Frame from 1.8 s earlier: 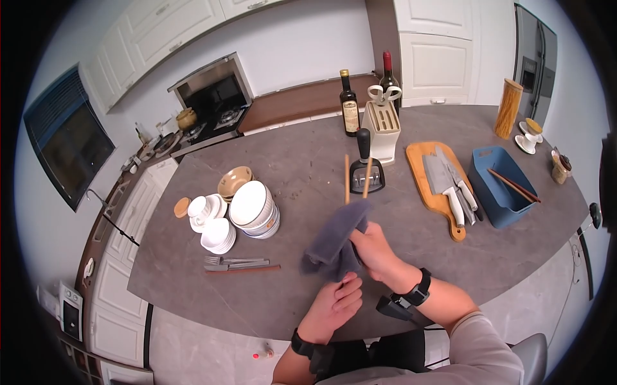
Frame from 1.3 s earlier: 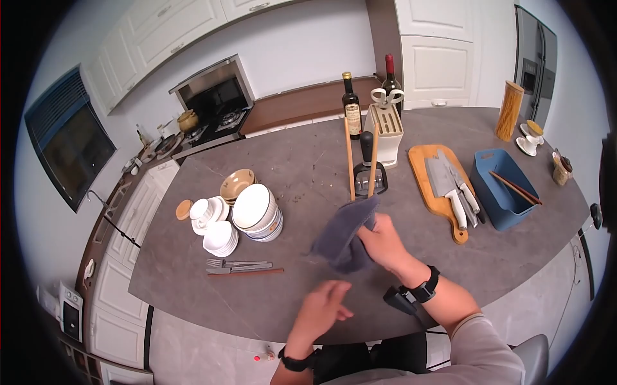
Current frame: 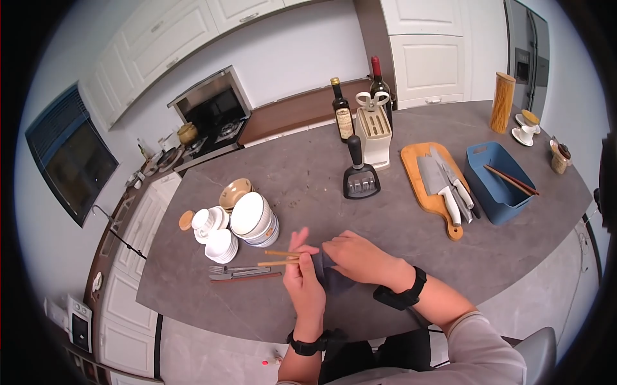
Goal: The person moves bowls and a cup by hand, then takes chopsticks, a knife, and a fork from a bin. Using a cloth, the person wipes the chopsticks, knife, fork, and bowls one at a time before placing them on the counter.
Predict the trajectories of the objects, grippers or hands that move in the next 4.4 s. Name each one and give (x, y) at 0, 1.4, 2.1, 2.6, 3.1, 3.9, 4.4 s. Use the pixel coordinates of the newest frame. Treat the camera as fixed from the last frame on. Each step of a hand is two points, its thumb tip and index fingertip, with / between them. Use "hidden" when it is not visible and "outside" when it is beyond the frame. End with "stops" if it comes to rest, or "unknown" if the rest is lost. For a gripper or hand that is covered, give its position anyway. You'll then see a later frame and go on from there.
gray-purple cloth: (331, 272) (347, 209) (352, 205) (353, 199) (342, 215) (320, 238) (306, 256)
pair of light wooden chopsticks: (291, 258) (345, 258) (356, 247) (363, 246) (355, 253) (351, 195) (325, 215)
left hand: (303, 253)/(310, 250) (329, 274)/(346, 289) (331, 285)/(343, 298) (346, 281)/(351, 279) (340, 276)/(349, 280) (335, 267)/(342, 275) (329, 278)/(338, 283)
right hand: (333, 265)/(329, 257) (366, 194)/(354, 194) (371, 189)/(357, 194) (379, 181)/(363, 181) (366, 193)/(353, 192) (337, 223)/(327, 228) (317, 255)/(309, 252)

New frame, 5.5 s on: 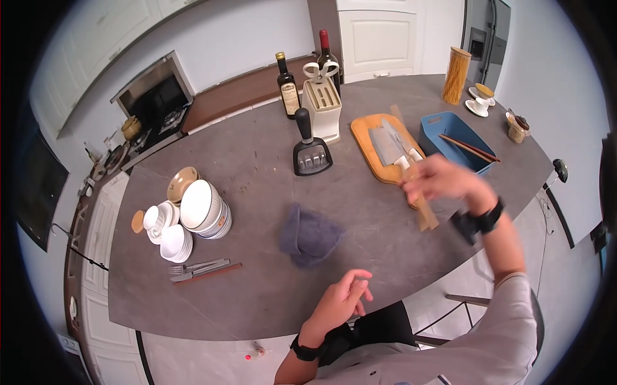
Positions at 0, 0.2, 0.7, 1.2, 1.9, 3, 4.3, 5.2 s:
gray-purple cloth: (309, 236) (309, 236) (309, 236) (309, 236) (309, 236) (316, 204) (260, 209) (322, 194)
pair of light wooden chopsticks: (413, 170) (466, 142) (461, 144) (466, 148) stops
pair of reddish-brown chopsticks: (208, 274) (208, 274) (208, 274) (208, 274) (209, 295) (254, 187) (215, 140) (223, 193)
left hand: (364, 282)/(369, 278) (357, 282)/(362, 284) (356, 286)/(360, 287) (294, 304)/(301, 305) (235, 308)/(236, 295) (279, 223)/(278, 217) (231, 165)/(238, 157) (271, 214)/(267, 231)
right hand: (409, 189)/(405, 189) (479, 154)/(479, 150) (475, 150)/(477, 140) (338, 212)/(333, 202) (246, 290)/(242, 285) (323, 174)/(312, 177) (304, 229)/(293, 221) (326, 159)/(318, 137)

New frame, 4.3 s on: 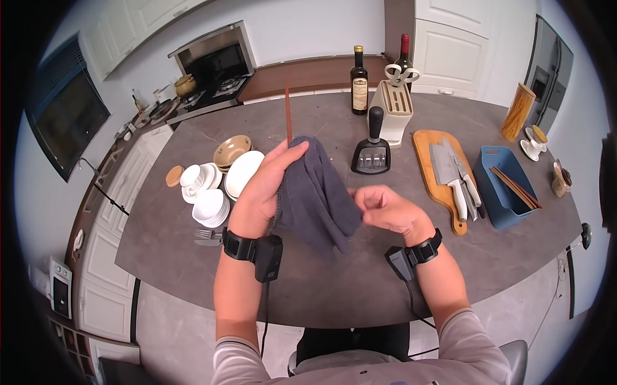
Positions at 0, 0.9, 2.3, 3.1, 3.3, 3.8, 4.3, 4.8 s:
gray-purple cloth: (316, 196) (383, 198) (338, 185) (343, 208) (359, 210) (356, 222) (345, 218) (342, 220)
pair of reddish-brown chopsticks: (288, 116) (280, 171) (196, 141) (252, 103) (302, 108) (350, 169) (331, 184) (327, 187)
left hand: (304, 145)/(312, 139) (327, 204)/(318, 220) (256, 165)/(259, 164) (283, 139)/(283, 147) (307, 152)/(306, 161) (336, 218)/(343, 231) (319, 227)/(330, 242) (319, 233)/(335, 248)
right hand: (360, 227)/(351, 217) (404, 165)/(400, 140) (407, 170)/(408, 151) (342, 220)/(342, 190) (348, 220)/(340, 195) (344, 193)/(335, 203) (339, 208)/(335, 212) (343, 228)/(341, 217)

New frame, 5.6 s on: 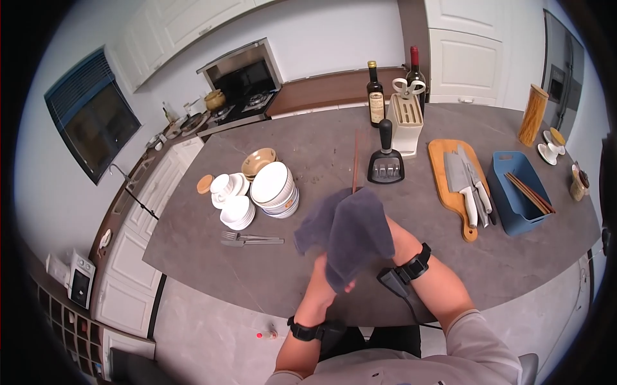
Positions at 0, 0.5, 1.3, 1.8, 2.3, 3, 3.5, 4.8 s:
gray-purple cloth: (349, 231) (368, 207) (393, 189) (396, 187) (374, 198) (385, 193) (346, 238) (339, 263)
pair of reddish-brown chopsticks: (354, 187) (365, 204) (368, 237) (365, 229) (352, 241) (366, 234) (323, 208) (307, 230)
left hand: (346, 254)/(352, 256) (344, 253)/(350, 264) (342, 274)/(352, 284) (342, 265)/(350, 266) (340, 257)/(351, 264) (349, 268)/(361, 264) (282, 246)/(289, 236) (319, 228)/(321, 218)
right hand: (353, 205)/(340, 207) (369, 185)/(354, 183) (401, 164)/(389, 163) (410, 163)/(396, 158) (385, 172)/(367, 171) (396, 167)/(381, 167) (337, 231)/(327, 222) (339, 243)/(330, 233)

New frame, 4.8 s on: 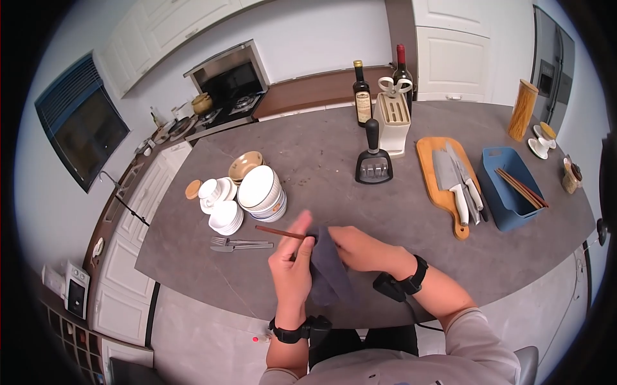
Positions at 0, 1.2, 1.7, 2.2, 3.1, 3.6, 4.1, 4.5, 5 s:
gray-purple cloth: (328, 268) (369, 203) (366, 207) (372, 203) (374, 204) (362, 214) (380, 197) (368, 204) (346, 224)
pair of reddish-brown chopsticks: (294, 235) (347, 247) (348, 252) (357, 254) (351, 250) (358, 220) (361, 246) (356, 252) (345, 223)
left hand: (306, 233)/(307, 223) (334, 276)/(341, 287) (334, 275)/(338, 290) (348, 279)/(354, 291) (339, 281)/(341, 276) (347, 276)/(362, 273) (342, 285)/(356, 286) (344, 282)/(349, 277) (343, 274)/(353, 269)
right hand: (327, 248)/(317, 237) (371, 181)/(356, 180) (369, 186)/(353, 183) (370, 185)/(353, 183) (376, 181)/(359, 182) (362, 191)/(346, 187) (378, 173)/(362, 171) (373, 179)/(354, 179) (343, 202)/(329, 202)

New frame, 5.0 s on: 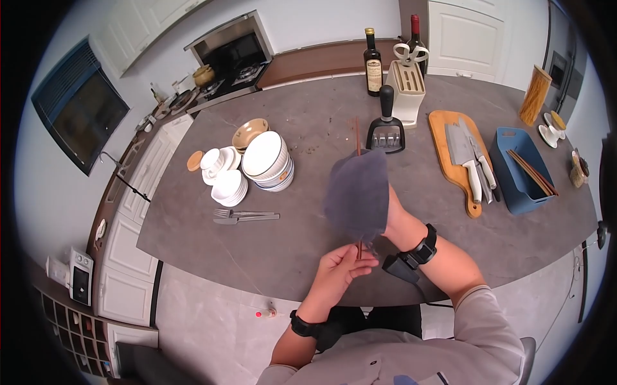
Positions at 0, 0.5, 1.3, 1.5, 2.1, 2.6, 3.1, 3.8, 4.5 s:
gray-purple cloth: (359, 194) (342, 212) (382, 207) (361, 205) stops
pair of reddish-brown chopsticks: (359, 193) (343, 170) (299, 200) (357, 187) (471, 146) (531, 170) (529, 174) hidden hidden
left hand: (356, 248)/(366, 243) (342, 244)/(345, 243) (304, 276)/(315, 275) (355, 254)/(365, 251) (407, 263)/(418, 265) (375, 274)/(382, 275) (345, 275)/(356, 274) (297, 270)/(303, 269) (267, 276)/(264, 262)
right hand: (358, 170)/(343, 169) (341, 188)/(327, 189) (375, 191)/(376, 179) (379, 202)/(370, 193) (481, 199)/(472, 194) (547, 183)/(549, 180) (536, 155)/(537, 150) (259, 229)/(252, 222) (272, 238)/(268, 230)

